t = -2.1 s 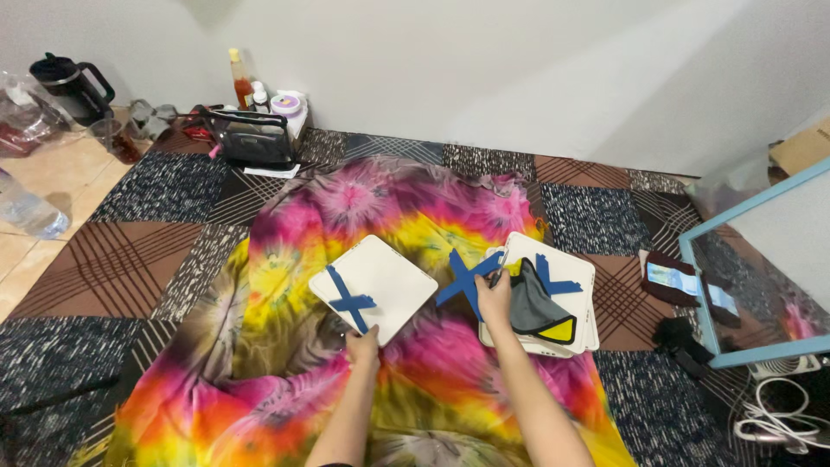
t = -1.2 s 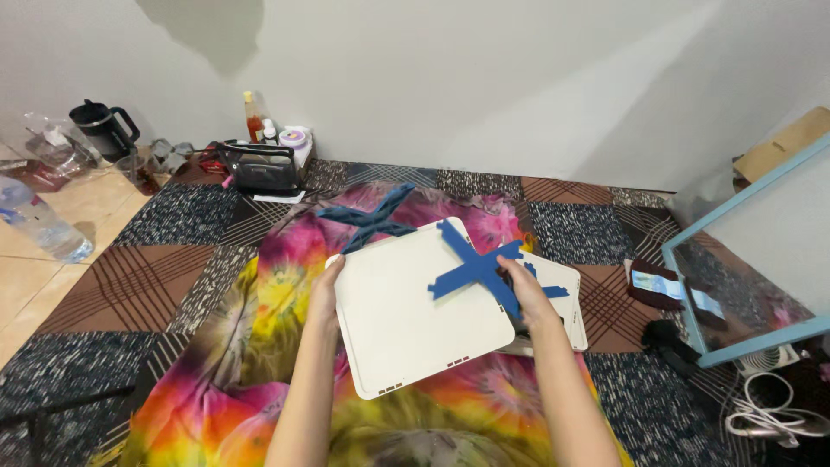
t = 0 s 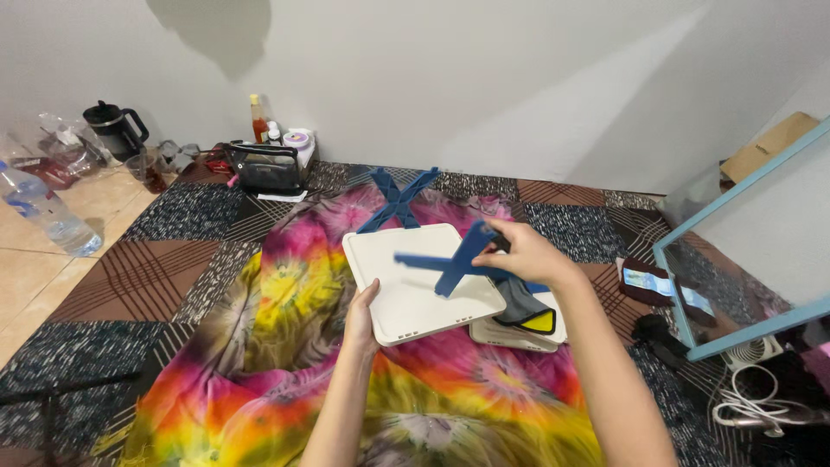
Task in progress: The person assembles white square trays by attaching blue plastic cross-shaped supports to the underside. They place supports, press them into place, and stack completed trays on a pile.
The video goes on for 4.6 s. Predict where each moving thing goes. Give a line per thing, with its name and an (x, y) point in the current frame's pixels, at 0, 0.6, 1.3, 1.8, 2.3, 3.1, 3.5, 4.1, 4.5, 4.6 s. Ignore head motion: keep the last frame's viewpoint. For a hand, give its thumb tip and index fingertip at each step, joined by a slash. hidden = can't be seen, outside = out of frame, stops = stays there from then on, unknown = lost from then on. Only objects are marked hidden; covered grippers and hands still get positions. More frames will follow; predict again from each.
white square tray: (420, 284) (388, 268) (380, 243) (422, 239) (432, 286) (418, 302) (416, 305) (435, 315) stops
blue cross-shaped support: (397, 202) (360, 196) (307, 208) (351, 215) (365, 316) (421, 375) (443, 349) (442, 380) stops
blue cross-shaped support: (459, 266) (423, 269) (447, 263) (486, 257) (507, 279) (506, 242) (505, 191) (444, 211) stops
black-handled screwdriver: (499, 241) (431, 246) (460, 263) hidden hidden (514, 213) (536, 179) (483, 194) (489, 199) (487, 202)
left hand: (375, 281)/(381, 270) (357, 276)/(368, 267) (381, 283)/(397, 269) (325, 273)/(302, 266) (343, 233)/(353, 223) (365, 258)/(372, 257) (360, 273)/(347, 243) (374, 276)/(370, 249) stops
right hand: (477, 261)/(478, 238) (435, 266)/(430, 243) (446, 236)/(446, 242) (476, 237)/(479, 234) (483, 263)/(481, 245) (497, 223)/(500, 210) (513, 170)/(516, 165) (456, 197)/(465, 192) stops

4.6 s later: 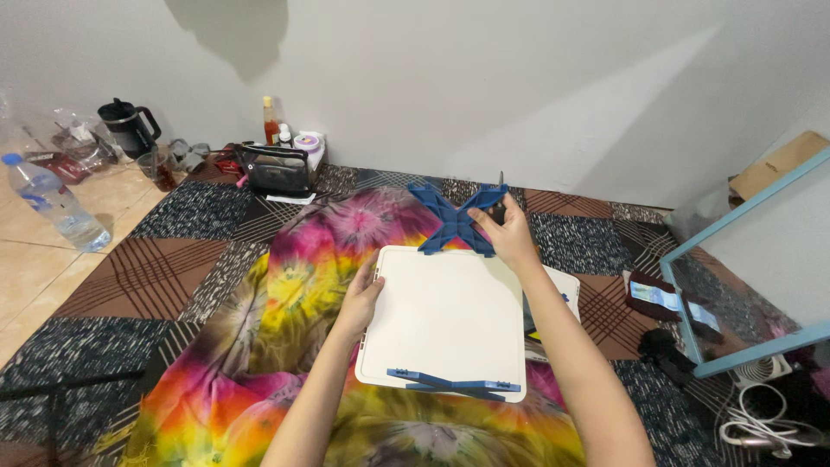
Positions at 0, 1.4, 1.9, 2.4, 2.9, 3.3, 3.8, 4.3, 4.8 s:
white square tray: (444, 322) (442, 323) (444, 334) (453, 337) (442, 327) stops
blue cross-shaped support: (453, 385) (464, 385) (483, 396) (494, 407) (479, 381) (482, 384) (468, 382) (471, 392) (468, 392)
blue cross-shaped support: (456, 221) (447, 218) (437, 253) (440, 255) (416, 255) (420, 257) (456, 229) (451, 236) (453, 241)
black-handled screwdriver: (499, 210) (438, 216) (421, 236) (407, 255) (450, 228) (448, 265) (477, 244) (475, 247) (474, 252)
left hand: (383, 279)/(379, 254) (379, 287)/(374, 262) (396, 293)/(399, 270) (404, 292)/(406, 277) (382, 289)/(384, 283) (387, 290)/(390, 283) (376, 293)/(381, 283) stops
right hand: (470, 210)/(478, 203) (454, 214)/(447, 204) (413, 253)/(414, 249) (416, 252)/(418, 246) (442, 238)/(448, 224) (429, 280)/(436, 261) (457, 252)/(469, 246) (457, 256)/(467, 246) (464, 260)/(466, 253)

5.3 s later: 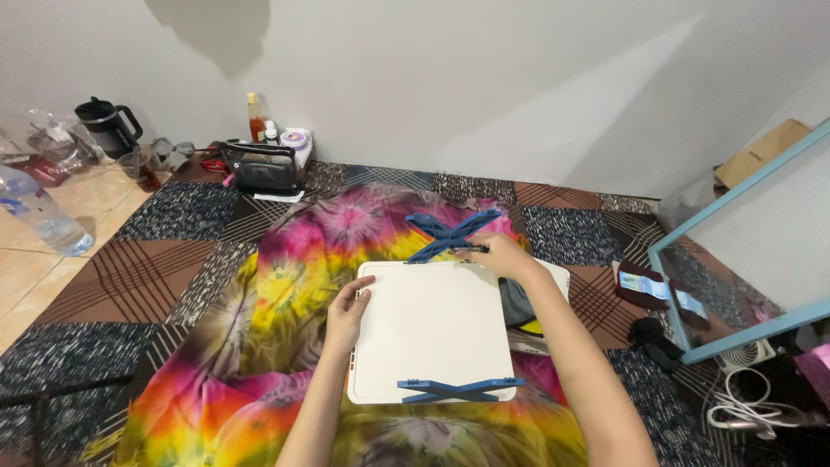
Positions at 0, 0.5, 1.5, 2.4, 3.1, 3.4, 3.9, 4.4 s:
blue cross-shaped support: (455, 390) (452, 386) (453, 385) (454, 387) (451, 376) (467, 387) (447, 365) (441, 361)
blue cross-shaped support: (449, 237) (445, 228) (444, 229) (450, 224) (438, 220) (441, 224) (426, 214) (414, 208)
black-handled screwdriver: (476, 249) (473, 246) (473, 246) (478, 249) (469, 247) (470, 238) (447, 240) hidden
left hand: (369, 292)/(372, 281) (369, 291)/(372, 279) (368, 289)/(372, 277) (373, 265)/(368, 274) (421, 250)/(400, 265) (416, 249)/(391, 264) (410, 247)/(392, 267) (399, 244)/(387, 262)
right hand: (456, 257)/(463, 245) (464, 252)/(467, 246) (459, 254)/(456, 248) (461, 257)/(465, 251) (451, 255)/(458, 252) (459, 252)/(474, 214) (459, 248)/(445, 237) (422, 241)/(419, 233)

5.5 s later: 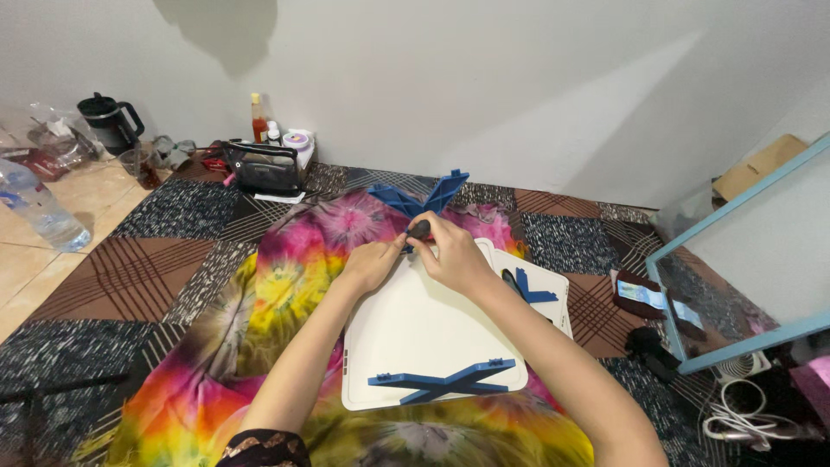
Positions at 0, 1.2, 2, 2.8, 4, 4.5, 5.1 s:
blue cross-shaped support: (447, 384) (447, 404) (443, 374) (443, 395) (455, 389) (450, 392) (455, 384)

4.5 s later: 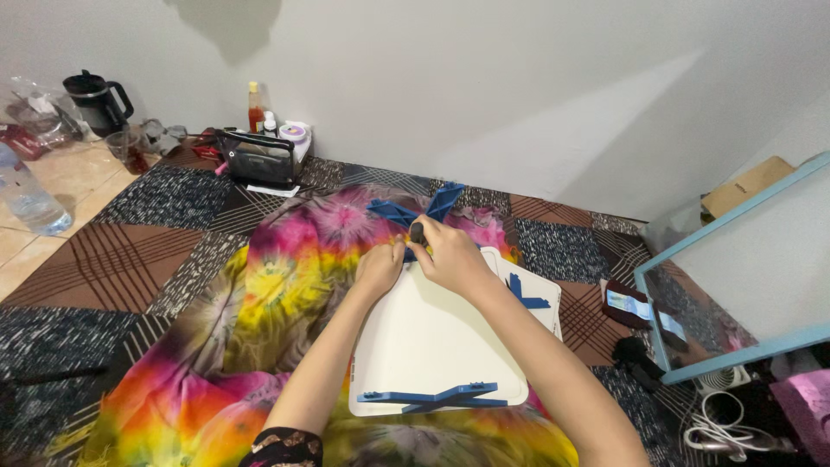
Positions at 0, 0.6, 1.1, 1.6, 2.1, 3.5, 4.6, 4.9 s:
white square tray: (436, 335) (436, 331) (436, 295) (442, 258) (448, 242) (418, 230) (393, 195) (403, 189)
blue cross-shaped support: (441, 398) (445, 391) (476, 334) (500, 274) (521, 212) (466, 167) (402, 106) (419, 111)
blue cross-shaped support: (423, 221) (412, 226) (367, 229) (352, 232) (357, 236) (331, 256) (329, 263) (323, 269)
black-handled screwdriver: (418, 233) (416, 237) (554, 220) (545, 197) (537, 177) (510, 249) (412, 276) (409, 285)
left hand: (401, 239)/(394, 263) (393, 242)/(390, 264) (352, 248)/(357, 269) (351, 251)/(357, 248) (370, 266)/(373, 250) (339, 255)/(348, 242) (362, 263)/(353, 260) (355, 262)/(355, 251)
right hand: (412, 246)/(419, 232) (409, 250)/(417, 237) (560, 212)/(554, 213) (521, 223)/(501, 223) (523, 181)/(516, 188) (492, 251)/(497, 234) (402, 278)/(408, 271) (396, 288)/(404, 278)

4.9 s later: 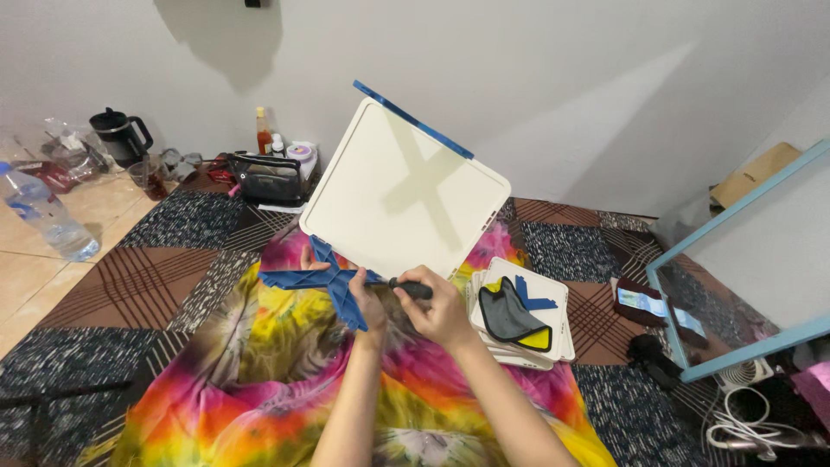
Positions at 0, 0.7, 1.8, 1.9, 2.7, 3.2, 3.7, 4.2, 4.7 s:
white square tray: (405, 197) (383, 191) (394, 235) (385, 224) (376, 208) (381, 243) (400, 297) stops
blue cross-shaped support: (415, 122) (401, 111) (371, 187) (353, 182) (340, 184) (369, 208) (405, 269) (408, 276) (395, 276)
blue cross-shaped support: (332, 278) (323, 268) (429, 328) (437, 315) (460, 289) (452, 308) (426, 360) stops
black-handled screwdriver: (410, 288) (476, 256) (494, 216) (511, 211) (490, 234) (472, 255) (437, 334) (430, 340) (432, 339)
left hand: (361, 269)/(362, 260) (349, 260)/(353, 252) (354, 264)/(358, 259) (351, 261)/(356, 256) (357, 262)/(362, 258) (367, 282)/(371, 281) (375, 313)/(377, 316) stops
right hand: (397, 291)/(405, 281) (481, 244)/(477, 241) (479, 209)/(472, 205) (510, 199)/(494, 197) (501, 235)/(503, 226) (489, 265)/(484, 251) (440, 340)/(440, 330) (428, 343)/(428, 341) (432, 344)/(431, 339)

